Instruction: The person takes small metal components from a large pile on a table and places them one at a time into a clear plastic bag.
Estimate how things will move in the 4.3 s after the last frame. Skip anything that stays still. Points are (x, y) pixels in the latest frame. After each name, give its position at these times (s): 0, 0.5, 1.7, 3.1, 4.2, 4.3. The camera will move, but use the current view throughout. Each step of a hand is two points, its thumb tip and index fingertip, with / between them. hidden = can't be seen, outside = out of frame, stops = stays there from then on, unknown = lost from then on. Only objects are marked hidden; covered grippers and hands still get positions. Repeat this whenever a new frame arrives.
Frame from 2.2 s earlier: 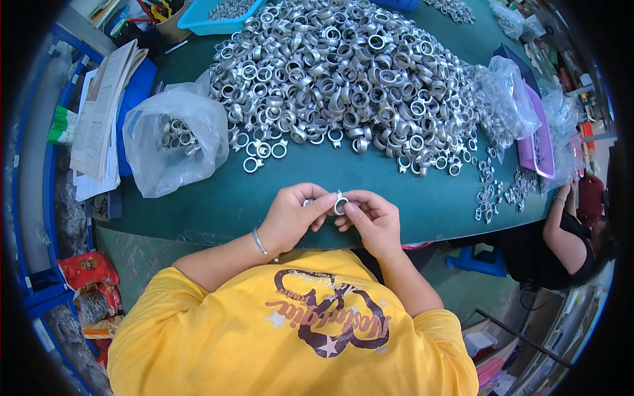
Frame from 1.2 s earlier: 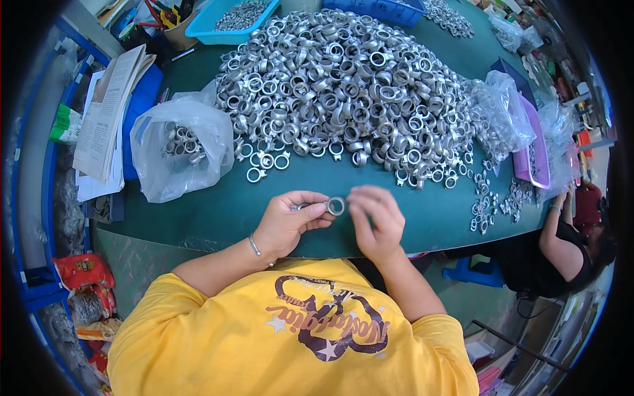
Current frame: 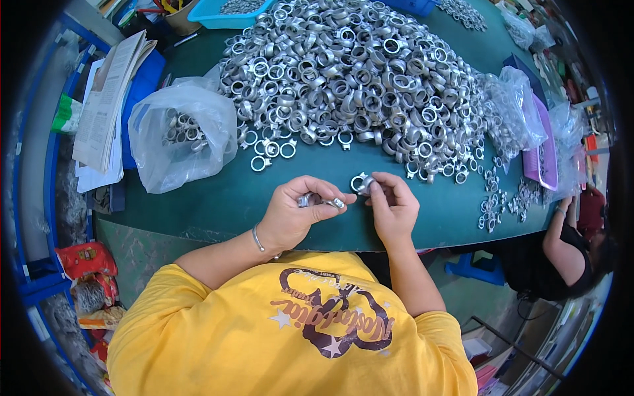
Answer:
handful of metal rings: (307, 200) (313, 202) (315, 203) (281, 193) hidden hidden
silver metal ring: (367, 185) (367, 197) (342, 207) hidden hidden hidden
silver metal ring: (345, 138) (345, 138) (345, 138) (345, 138) (345, 196) (347, 201)
left hand: (336, 208)/(331, 197) (334, 197)/(340, 198) (338, 209)/(342, 202) (270, 170)/(292, 166) (339, 211)/(338, 204) (340, 212)/(342, 205)
right hand: (373, 184)/(374, 175) (370, 192)/(366, 184) (361, 189)/(370, 179) (352, 168)/(351, 156) (360, 192)/(359, 175) (365, 188)/(349, 183)

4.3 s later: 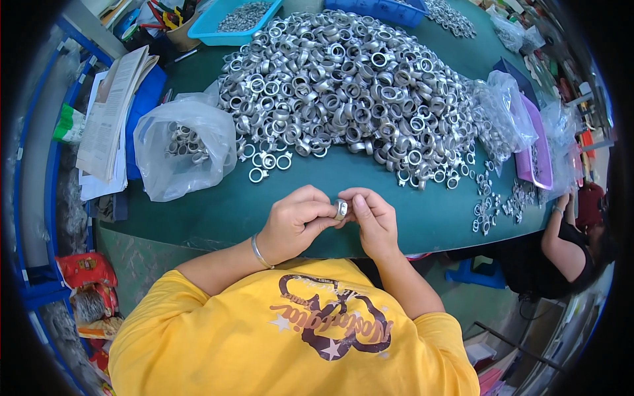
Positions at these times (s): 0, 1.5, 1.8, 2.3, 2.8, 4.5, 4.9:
silver metal ring: hidden (383, 170) (356, 194) (360, 197) (364, 188) hidden hidden
left hand: (334, 220)/(335, 212) (345, 191)/(349, 190) (351, 201)/(352, 192) (350, 203)/(352, 199) (348, 189)/(351, 184) (348, 202)/(349, 195) (348, 200)/(343, 189)
right hand: (358, 196)/(342, 192) (385, 168)/(381, 162) (364, 193)/(365, 188) (381, 188)/(361, 182) (364, 198)/(379, 179) (353, 199)/(363, 181) (352, 199)/(361, 181)

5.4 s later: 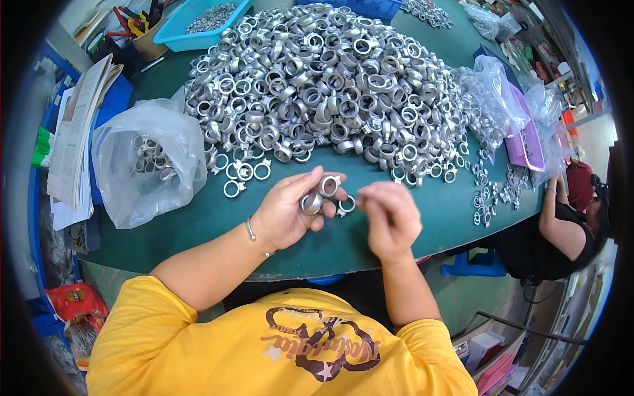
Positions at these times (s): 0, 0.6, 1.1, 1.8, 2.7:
handful of metal rings: (311, 203) (310, 211) (314, 210) (319, 202) (268, 228)
silver metal ring: (346, 204) (342, 218) (353, 202) (349, 201) hidden
left hand: (320, 172)/(340, 178) (320, 191)/(325, 188) (337, 198)/(336, 203) (344, 208)/(346, 195) (257, 210)/(276, 196)
right hand: (364, 198)/(366, 189) (347, 215)/(355, 190) (343, 212)/(372, 190) (347, 213)/(369, 193) (385, 176)/(390, 166)

